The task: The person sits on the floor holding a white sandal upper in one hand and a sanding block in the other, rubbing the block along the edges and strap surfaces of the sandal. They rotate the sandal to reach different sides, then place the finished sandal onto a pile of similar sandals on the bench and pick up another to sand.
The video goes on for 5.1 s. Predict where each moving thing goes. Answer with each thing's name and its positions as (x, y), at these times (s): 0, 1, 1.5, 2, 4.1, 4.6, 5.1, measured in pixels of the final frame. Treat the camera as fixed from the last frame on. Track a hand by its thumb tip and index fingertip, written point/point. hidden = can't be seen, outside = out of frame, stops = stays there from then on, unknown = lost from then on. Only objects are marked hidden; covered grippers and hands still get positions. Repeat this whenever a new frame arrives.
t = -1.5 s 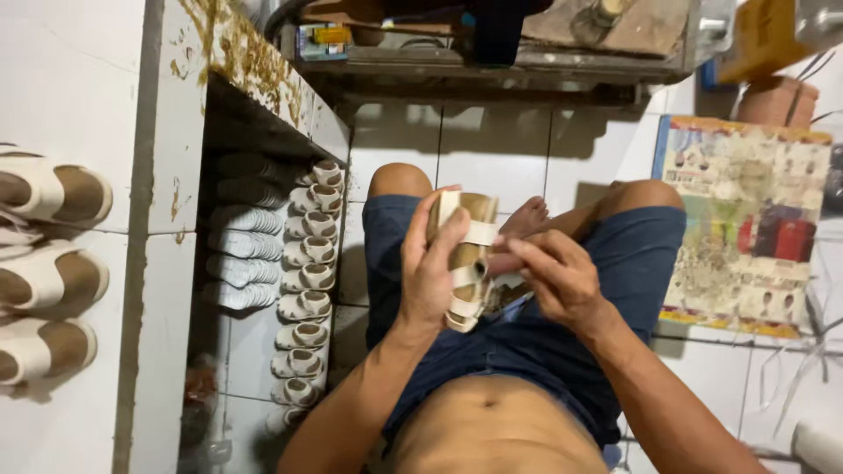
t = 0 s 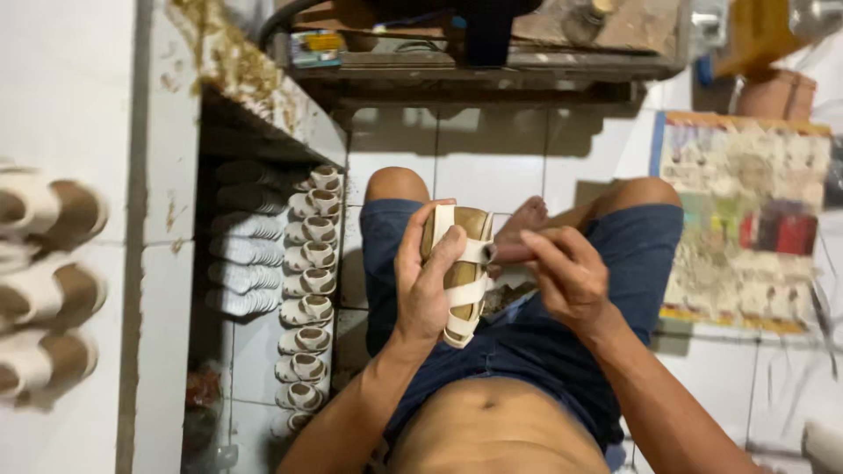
white strappy sandal with brown sole: (461, 270) (468, 259) (502, 160) (478, 175) (339, 175) (342, 152) (342, 152)
dark red tubular sanding tool: (515, 252) (554, 214) (589, 180) (532, 249) hidden hidden hidden
left hand: (452, 237)/(450, 208) (477, 225)/(479, 198) (400, 138)/(454, 87) (372, 120)/(463, 122) (306, 138)/(285, 172) (379, 294)/(371, 299) (360, 346)/(362, 358)
right hand: (527, 258)/(518, 233) (574, 234)/(568, 209) (530, 196)/(530, 197) (484, 214)/(509, 179) unknown

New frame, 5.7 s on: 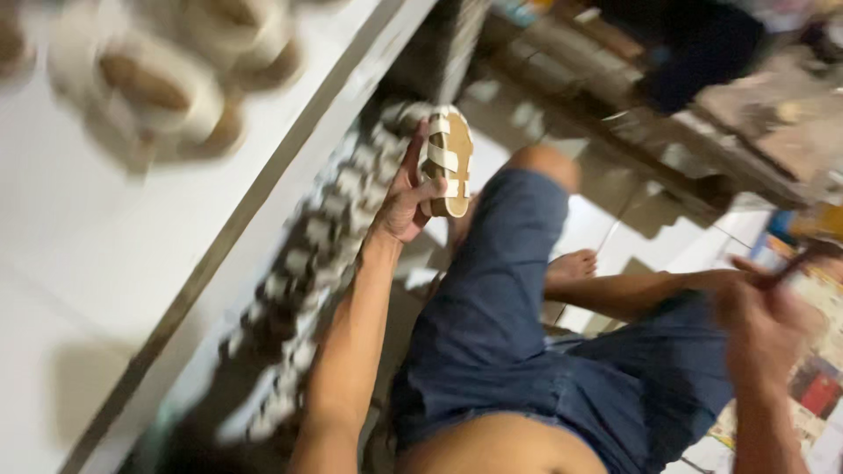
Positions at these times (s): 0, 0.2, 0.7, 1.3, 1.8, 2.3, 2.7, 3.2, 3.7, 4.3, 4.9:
white strappy sandal with brown sole: (447, 161) (564, 122) (574, 189) (564, 188) (560, 192) (570, 192) (573, 191) (564, 193) (569, 193) (570, 190) (578, 193)
dark red tubular sanding tool: (788, 270) (720, 249) (612, 225) (545, 228) (579, 232) (554, 216) (551, 217) (570, 245) (579, 189) (592, 213) (578, 199)
left hand: (444, 184)/(433, 126) (544, 122)/(549, 64) (569, 157)/(571, 150) (565, 169)/(564, 172) (568, 168)/(569, 169) (572, 168)/(572, 173) (572, 165)/(574, 169) (563, 164)/(568, 162) (563, 163)/(569, 173) (564, 160)/(566, 177) (572, 157)/(572, 175)
right hand: (744, 283)/(735, 267) (727, 263)/(696, 244) (615, 251)/(616, 224) (572, 254)/(579, 225) (585, 246)/(590, 219) (575, 252)/(583, 225) (570, 255)/(578, 230) (570, 258)/(571, 232) (588, 230)/(601, 204) stops

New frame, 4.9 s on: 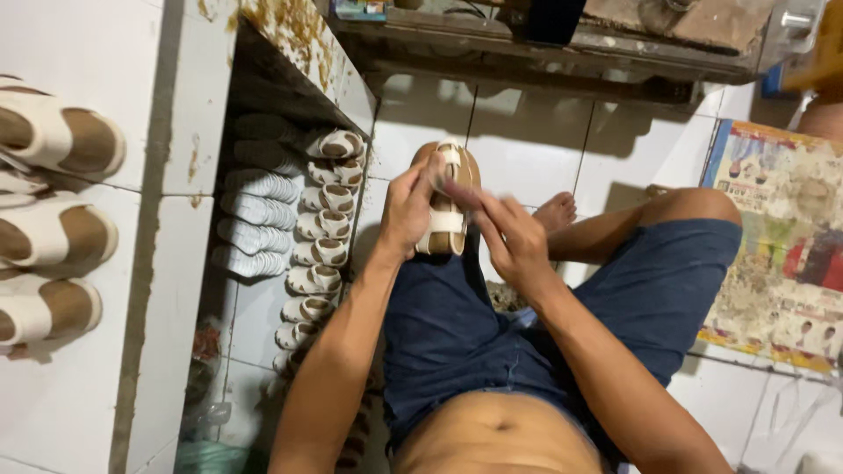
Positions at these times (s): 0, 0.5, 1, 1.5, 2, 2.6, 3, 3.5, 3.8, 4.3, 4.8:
white strappy sandal with brown sole: (447, 199) (443, 194) (446, 197) (449, 203) (450, 212) (456, 161) (458, 158) (450, 158) (449, 156) (448, 165) (448, 172)
dark red tubular sanding tool: (462, 195) (523, 201) (475, 182) (499, 181) (489, 192) (510, 166) (469, 176) (493, 167) stops
left hand: (438, 159)/(458, 168) (445, 179)/(448, 151) (461, 207)/(470, 165) (470, 212)/(479, 170) (472, 220)/(487, 177) (473, 199)/(481, 139) (472, 201)/(481, 141) (467, 194)/(474, 137) (471, 188)/(472, 127) (467, 201)/(466, 131) (466, 203)/(470, 143)
right hand: (483, 214)/(484, 190) (527, 218)/(518, 195) (495, 196)/(491, 167) (510, 196)/(506, 168) (512, 205)/(507, 180) (517, 179)/(517, 147) (496, 190)/(494, 158) (499, 187)/(495, 158) (500, 184)/(496, 155) (500, 181)/(499, 149) (505, 189)/(499, 161)

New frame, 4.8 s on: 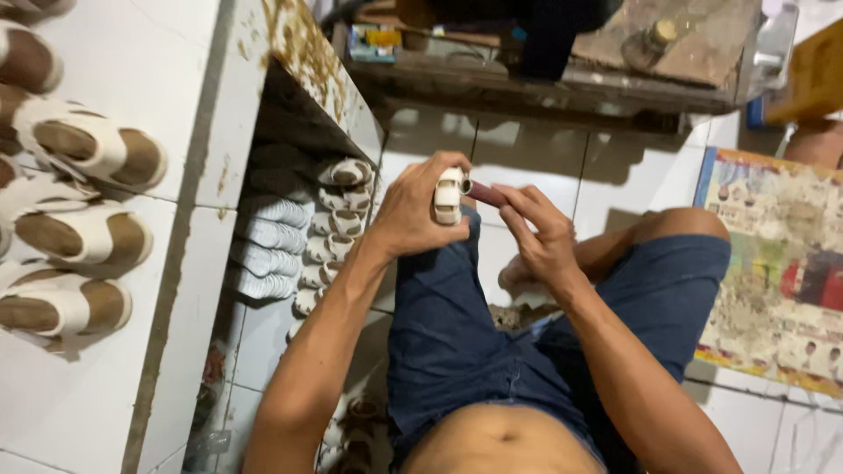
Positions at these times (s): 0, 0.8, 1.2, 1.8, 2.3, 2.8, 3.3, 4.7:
white strappy sandal with brown sole: (448, 196) (455, 208) (458, 225) (467, 197) (459, 215) (446, 216) (453, 210) (446, 217)
dark red tubular sanding tool: (489, 195) (494, 193) (477, 210) (490, 141) (530, 199) (502, 239) (477, 228) (447, 220)
left hand: (465, 225)/(467, 170) (465, 234)/(467, 167) (468, 243)/(472, 189) (433, 165)/(444, 152) (434, 180)/(455, 173) (430, 181)/(444, 174) (436, 188)/(428, 168) (432, 176)/(432, 162)
right hand: (501, 212)/(495, 186) (501, 214)/(498, 186) (498, 230)/(493, 207) (496, 177)/(493, 157) (531, 223)/(531, 196) (516, 245)/(509, 222) (503, 243)/(496, 217) (479, 237)/(469, 211)

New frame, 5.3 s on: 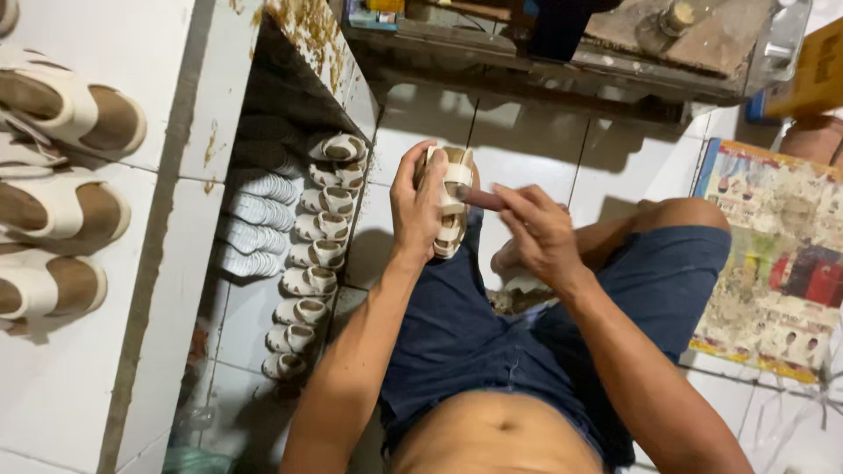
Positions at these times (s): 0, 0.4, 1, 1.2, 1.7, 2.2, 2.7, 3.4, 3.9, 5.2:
white strappy sandal with brown sole: (449, 200) (450, 202) (445, 203) (448, 204) (447, 204) (459, 215) (458, 187) (461, 200) (347, 218) (321, 177)
dark red tubular sanding tool: (481, 199) (461, 210) (498, 183) (483, 184) (500, 174) (549, 171) (556, 202) (530, 252) (418, 201) (699, 178)
left hand: (438, 157)/(437, 144) (440, 158)/(441, 145) (437, 162)/(436, 147) (443, 165)/(443, 151) (442, 163)/(442, 149) (475, 181)/(461, 149) (363, 150)/(444, 114) (377, 155)/(443, 136) (334, 231)/(321, 209) (295, 154)/(285, 185)
right hand: (503, 214)/(496, 189) (496, 225)/(492, 198) (504, 200)/(503, 173) (499, 198)/(499, 173) (515, 195)/(513, 167) (548, 200)/(534, 193) (486, 231)/(506, 184) (474, 240)/(497, 208) (408, 231)/(407, 192) (639, 179)/(639, 170)

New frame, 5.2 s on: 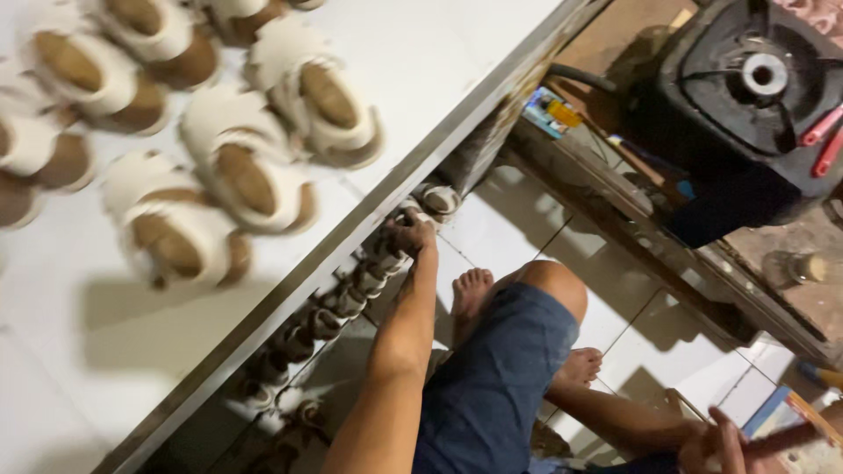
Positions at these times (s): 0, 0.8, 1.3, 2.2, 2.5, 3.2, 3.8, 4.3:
white strappy sandal with brown sole: (285, 420) (285, 420) (285, 420) (302, 407) (355, 343) (585, 296) stops
dark red tubular sanding tool: (780, 441) (709, 390) (483, 272) (528, 296) (577, 314) (584, 322) (576, 315) (584, 337)
left hand: (405, 190)/(377, 208) (406, 210)/(381, 220) (307, 386)/(305, 395) (284, 393)/(300, 393) (348, 317)/(378, 310) (599, 271)/(593, 239) stops
right hand: (716, 403)/(717, 392) (672, 381)/(665, 369) (495, 283)/(480, 281) (540, 315)/(521, 312) (585, 329)/(566, 315) (597, 345)/(607, 318) (590, 350)/(602, 327) (590, 354)/(601, 330)

